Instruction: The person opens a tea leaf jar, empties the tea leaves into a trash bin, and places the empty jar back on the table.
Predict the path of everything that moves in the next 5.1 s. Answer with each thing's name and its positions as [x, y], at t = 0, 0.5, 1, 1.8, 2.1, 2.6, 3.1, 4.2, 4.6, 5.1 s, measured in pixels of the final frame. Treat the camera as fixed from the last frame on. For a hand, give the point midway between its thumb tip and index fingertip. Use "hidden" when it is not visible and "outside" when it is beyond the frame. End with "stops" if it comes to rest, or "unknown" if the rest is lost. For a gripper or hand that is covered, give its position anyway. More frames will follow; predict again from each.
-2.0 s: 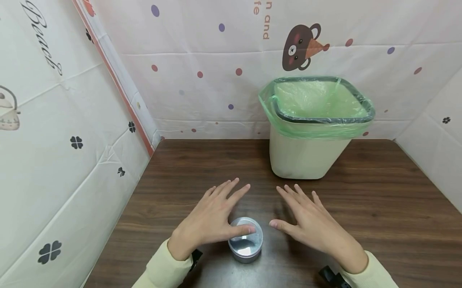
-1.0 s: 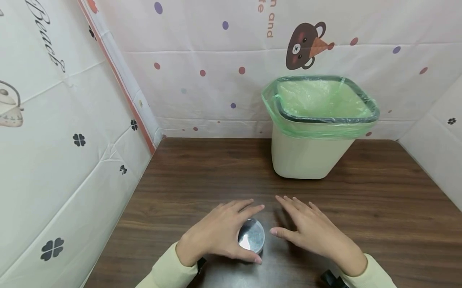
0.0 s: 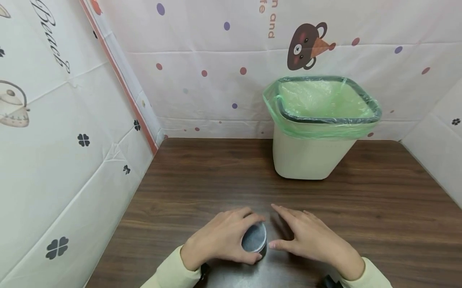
clear plastic tea jar: [255, 242] [261, 235] [265, 229] [269, 226] [269, 226] [270, 225] [272, 226] [275, 238] [276, 239] [273, 231]
clear round jar lid: [251, 236] [253, 229] [255, 223] [256, 220] [257, 220] [258, 219] [259, 221] [263, 233] [263, 233] [263, 225]
left hand: [265, 241] [267, 231] [270, 225] [271, 220] [272, 218] [273, 217] [277, 221] [286, 239] [283, 236] [279, 223]
right hand: [273, 226] [271, 229] [269, 227] [263, 227] [262, 229] [261, 229] [263, 233] [266, 250] [264, 249] [265, 236]

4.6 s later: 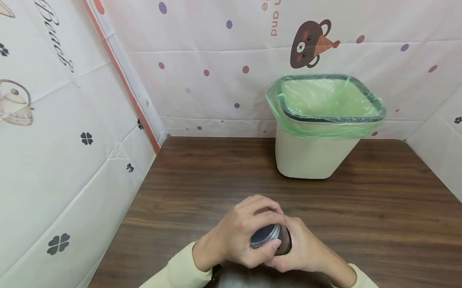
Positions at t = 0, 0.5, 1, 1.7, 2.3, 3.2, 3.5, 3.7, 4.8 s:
clear plastic tea jar: [277, 238] [275, 230] [275, 227] [275, 226] [277, 226] [279, 232] [279, 236] [279, 237] [280, 244]
clear round jar lid: [264, 232] [265, 224] [265, 221] [263, 219] [265, 221] [267, 227] [266, 231] [266, 234] [267, 239]
left hand: [284, 235] [281, 222] [280, 216] [279, 212] [284, 215] [288, 227] [287, 233] [288, 238] [287, 245]
right hand: [265, 247] [267, 235] [267, 230] [268, 228] [270, 228] [272, 239] [272, 247] [270, 249] [271, 254]

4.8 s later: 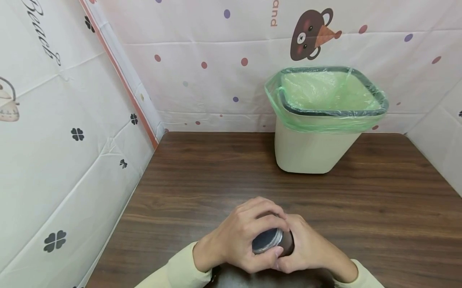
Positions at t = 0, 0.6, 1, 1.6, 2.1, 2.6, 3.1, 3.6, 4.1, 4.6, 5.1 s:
clear plastic tea jar: [279, 240] [277, 234] [277, 228] [277, 227] [277, 225] [276, 229] [276, 233] [277, 236] [276, 232] [276, 229] [277, 228]
clear round jar lid: [266, 236] [264, 229] [263, 223] [265, 221] [264, 222] [264, 225] [264, 229] [264, 232] [264, 229] [263, 224] [264, 224]
left hand: [287, 242] [282, 227] [281, 220] [284, 218] [283, 220] [282, 227] [283, 236] [284, 235] [282, 227] [281, 221] [282, 220]
right hand: [271, 250] [267, 235] [269, 230] [271, 228] [271, 227] [270, 232] [268, 240] [267, 244] [267, 237] [270, 231] [271, 230]

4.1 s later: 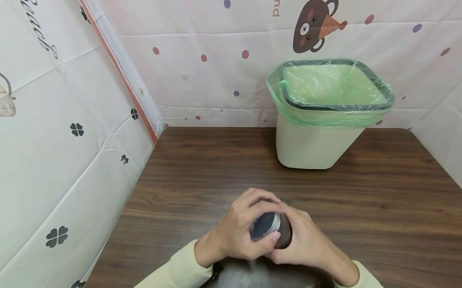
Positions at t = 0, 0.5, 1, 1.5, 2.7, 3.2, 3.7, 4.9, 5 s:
left hand: [283, 223] [282, 217] [283, 216] [284, 218] [285, 239] [284, 228] [282, 219] [283, 222] [283, 223]
right hand: [268, 233] [270, 227] [272, 226] [272, 226] [270, 245] [269, 236] [271, 227] stops

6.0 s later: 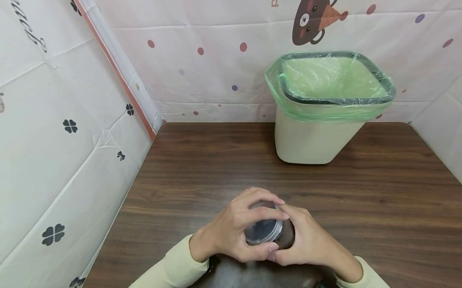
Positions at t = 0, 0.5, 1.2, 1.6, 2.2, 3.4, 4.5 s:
clear round jar lid: [263, 226] [261, 225] [261, 222] [261, 221] [259, 220] [253, 214] [247, 212]
left hand: [284, 233] [281, 227] [280, 222] [280, 221] [278, 217] [264, 207] [262, 208]
right hand: [268, 237] [266, 233] [267, 228] [267, 229] [267, 229] [269, 226] [273, 224]

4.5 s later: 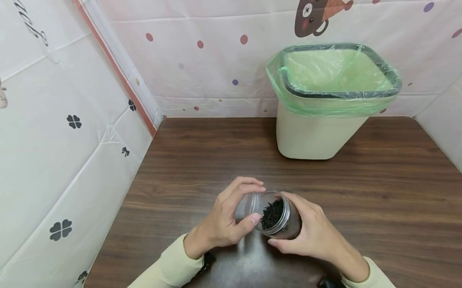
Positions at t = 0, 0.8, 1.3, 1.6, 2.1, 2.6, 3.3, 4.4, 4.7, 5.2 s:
clear plastic tea jar: [279, 216] [279, 213] [280, 212] [280, 211] [283, 209] [284, 208] [285, 206] stops
clear round jar lid: [248, 208] [244, 208] [243, 208] [242, 209] [243, 210] [244, 211] [245, 213] [250, 215] [252, 215] [254, 218]
left hand: [262, 204] [260, 207] [260, 207] [259, 209] [257, 210] [258, 213] [257, 216] [252, 222] [252, 223] [254, 229]
right hand: [274, 220] [276, 217] [277, 216] [278, 216] [281, 215] [282, 213] [283, 213] stops

